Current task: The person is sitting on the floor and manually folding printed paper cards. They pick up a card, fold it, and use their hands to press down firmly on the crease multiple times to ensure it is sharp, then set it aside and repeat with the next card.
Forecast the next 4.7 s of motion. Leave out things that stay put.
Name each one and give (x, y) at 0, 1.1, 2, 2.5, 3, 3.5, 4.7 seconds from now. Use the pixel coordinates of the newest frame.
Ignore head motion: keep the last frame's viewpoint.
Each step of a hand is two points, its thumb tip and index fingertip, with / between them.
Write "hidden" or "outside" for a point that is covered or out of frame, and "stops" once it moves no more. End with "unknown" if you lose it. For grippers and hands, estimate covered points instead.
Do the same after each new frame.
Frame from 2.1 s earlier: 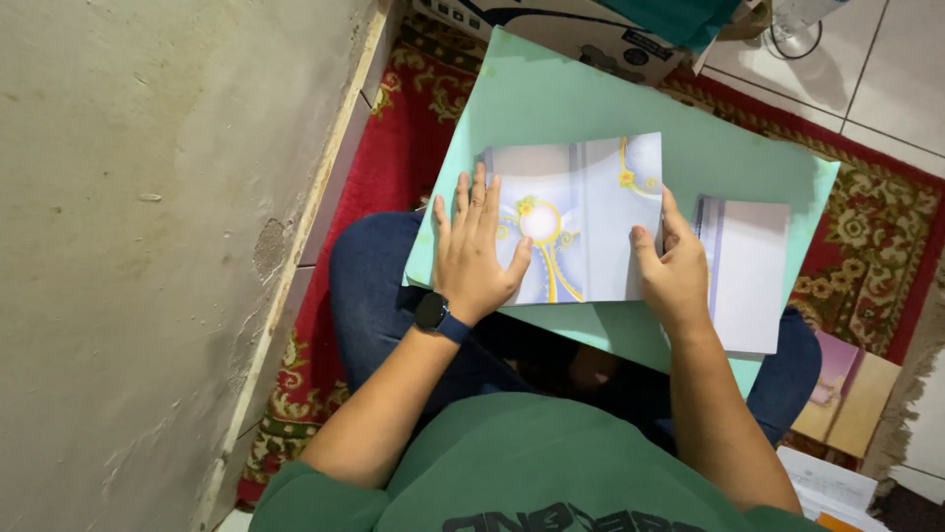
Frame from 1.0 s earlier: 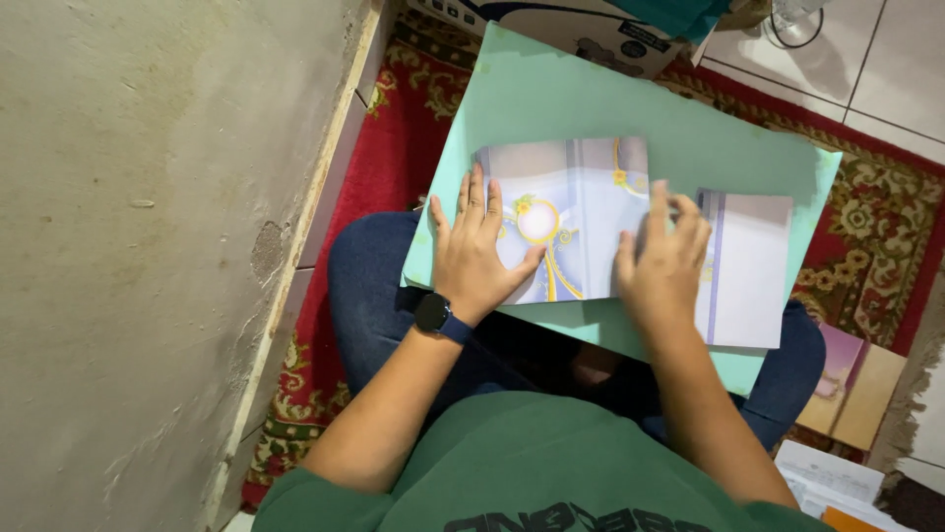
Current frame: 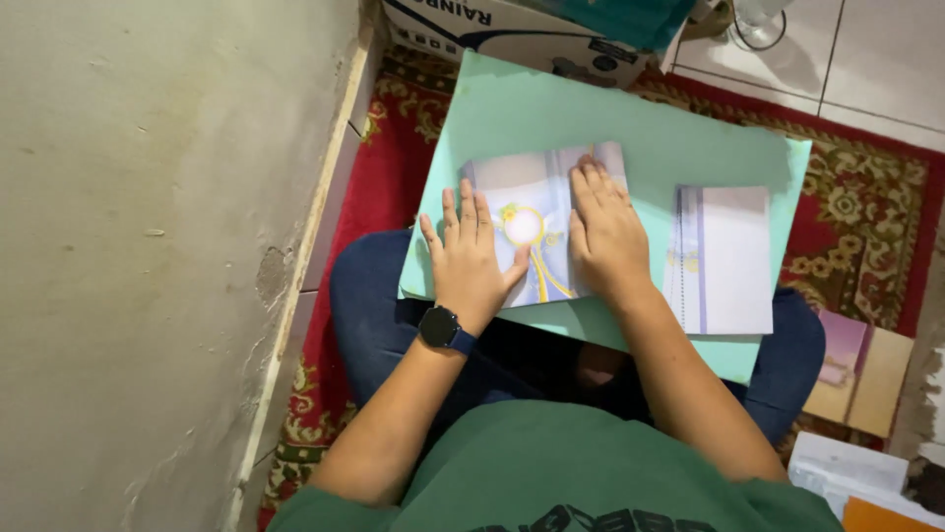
lavender card with gold ornament: (727, 260) (727, 260) (727, 260) (747, 268) (700, 211) (560, 221) (555, 221)
left hand: (526, 246)/(482, 194) (572, 226)/(563, 174) (581, 261)/(566, 204) (578, 258)/(567, 203) (472, 219)/(474, 183) (503, 230)/(476, 184) (534, 249)/(488, 188)
right hand: (572, 218)/(572, 169) (588, 223)/(582, 176) (683, 303)/(770, 258) (785, 296)/(778, 282) (770, 251)/(791, 216) (636, 239)/(646, 201) (625, 256)/(635, 220)

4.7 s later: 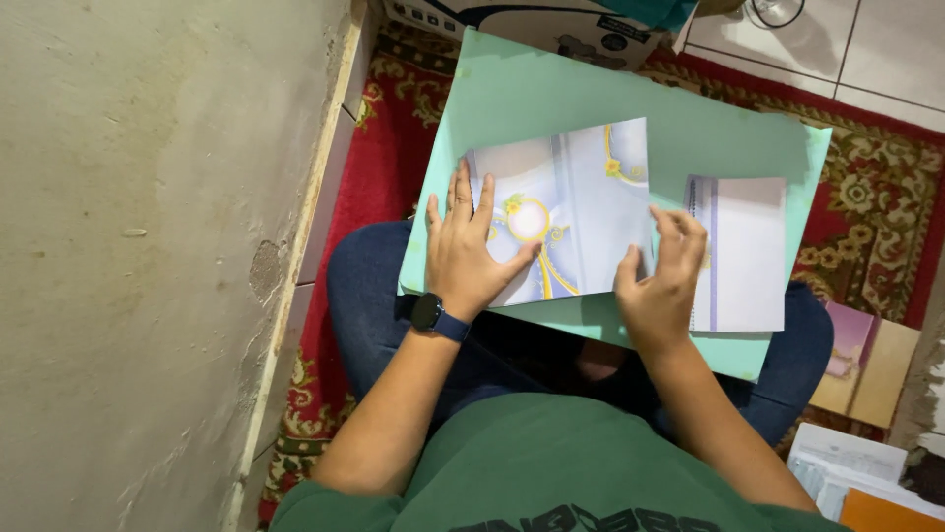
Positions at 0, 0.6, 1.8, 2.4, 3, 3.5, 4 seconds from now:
left hand: (539, 244)/(490, 178) (544, 245)/(491, 178) (586, 185)/(573, 127) (583, 168)/(577, 111) (580, 256)/(576, 199) stops
right hand: (634, 251)/(646, 214) (556, 249)/(555, 198) (608, 216)/(620, 167) (611, 216)/(622, 166) (617, 234)/(624, 188) (694, 294)/(780, 253) (714, 287)/(758, 259)

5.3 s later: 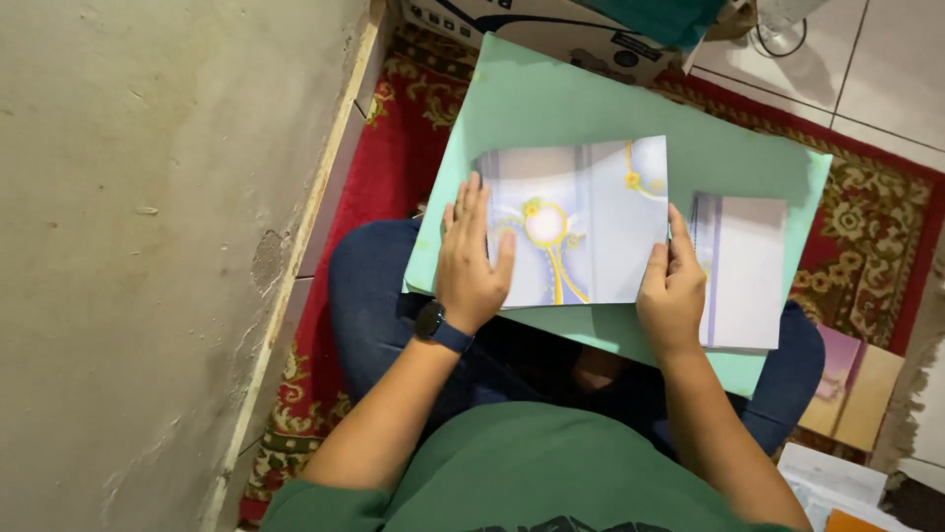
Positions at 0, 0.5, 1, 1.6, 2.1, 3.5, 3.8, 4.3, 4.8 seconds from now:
left hand: (509, 234)/(489, 185) (529, 249)/(496, 186) (538, 253)/(502, 191) (542, 253)/(503, 193) (529, 252)/(502, 188) (564, 231)/(558, 181) (559, 232)/(554, 179) (552, 229)/(541, 176) (552, 229)/(540, 175)
right hand: (666, 254)/(673, 215) (658, 247)/(666, 205) (655, 253)/(662, 213) (587, 234)/(584, 190) (569, 267)/(559, 213) (586, 240)/(591, 191) (573, 210)/(561, 158) (576, 279)/(567, 220) (587, 200)/(598, 149)

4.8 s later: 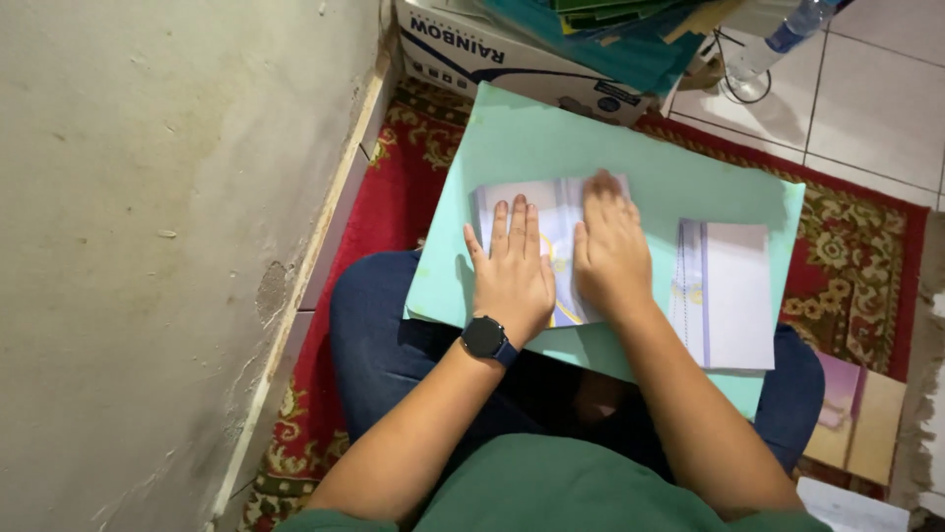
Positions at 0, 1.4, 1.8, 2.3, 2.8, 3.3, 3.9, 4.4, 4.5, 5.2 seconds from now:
lavender card with gold ornament: (727, 294) (727, 294) (732, 294) (794, 235) (571, 255) (568, 252) stops
left hand: (546, 257)/(532, 207) (585, 292)/(581, 242) (587, 292)/(580, 240) (520, 270)/(532, 239) (496, 263)/(488, 222) (523, 276)/(505, 225) (523, 279)/(511, 230) (531, 284)/(504, 231) stops
right hand: (578, 230)/(585, 183) (688, 334)/(771, 297) (734, 324)/(752, 304) (826, 315)/(842, 320) (636, 279)/(640, 256) (633, 277)/(637, 256) (631, 277)/(634, 256) (623, 277)/(634, 252) (622, 280)/(634, 253) (557, 267)/(557, 218)

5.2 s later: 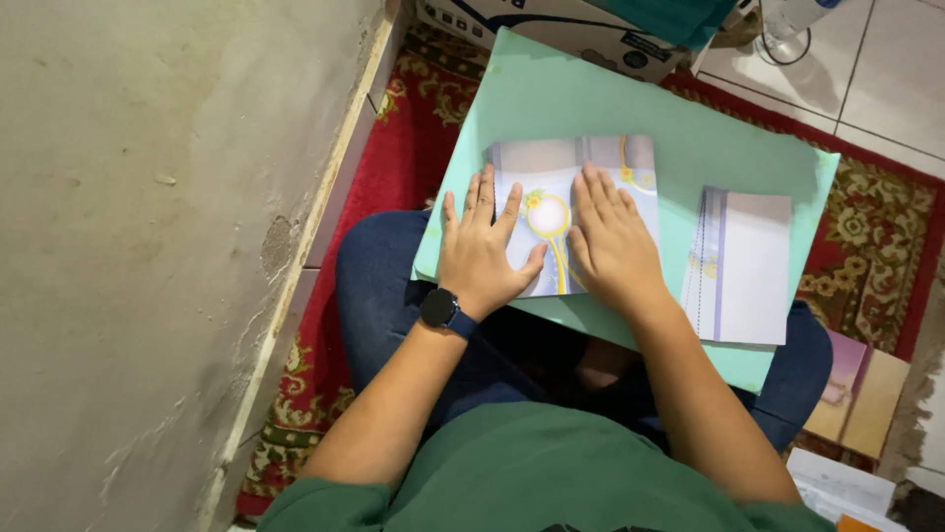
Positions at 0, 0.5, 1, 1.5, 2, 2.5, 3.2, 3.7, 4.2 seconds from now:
left hand: (544, 246)/(519, 188) (543, 249)/(517, 190) (597, 190)/(585, 136) (555, 214)/(541, 164) (552, 215)/(539, 163) (552, 217)/(540, 164) (554, 218)/(540, 165) (555, 218)/(541, 165) (596, 214)/(589, 156)
right hand: (571, 231)/(575, 179) (587, 190)/(596, 139) (614, 204)/(629, 153) (596, 212)/(620, 160) (573, 191)/(571, 137) (568, 247)/(572, 190) (564, 243)/(573, 187) (616, 198)/(638, 152) (625, 207)/(651, 162)

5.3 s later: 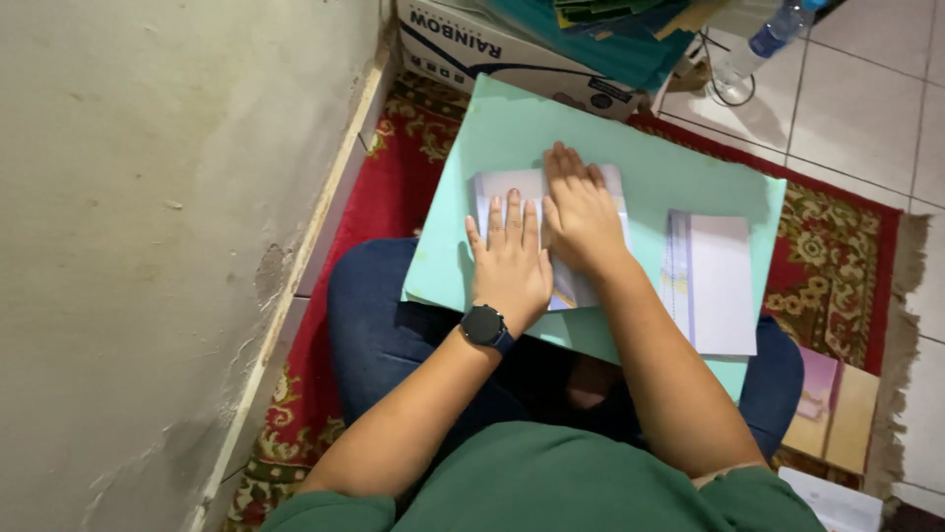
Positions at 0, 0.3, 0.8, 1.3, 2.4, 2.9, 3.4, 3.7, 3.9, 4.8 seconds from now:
lavender card with gold ornament: (712, 282) (712, 282) (712, 282) (712, 282) (712, 282) (712, 282) (712, 282) (709, 282) (709, 282) (735, 269)
left hand: (545, 250)/(530, 201) (547, 250)/(533, 202) (574, 206)/(564, 160) (580, 276)/(565, 222) (581, 268)/(555, 222) stops
right hand: (544, 203)/(548, 156) (579, 217)/(593, 175) (594, 236)/(613, 194) (600, 243)/(616, 202) (674, 293)/(732, 254) (671, 296)/(740, 257) (683, 295)/(759, 265) (685, 297)/(765, 267) (684, 296)/(765, 264) (780, 277)/(788, 261)

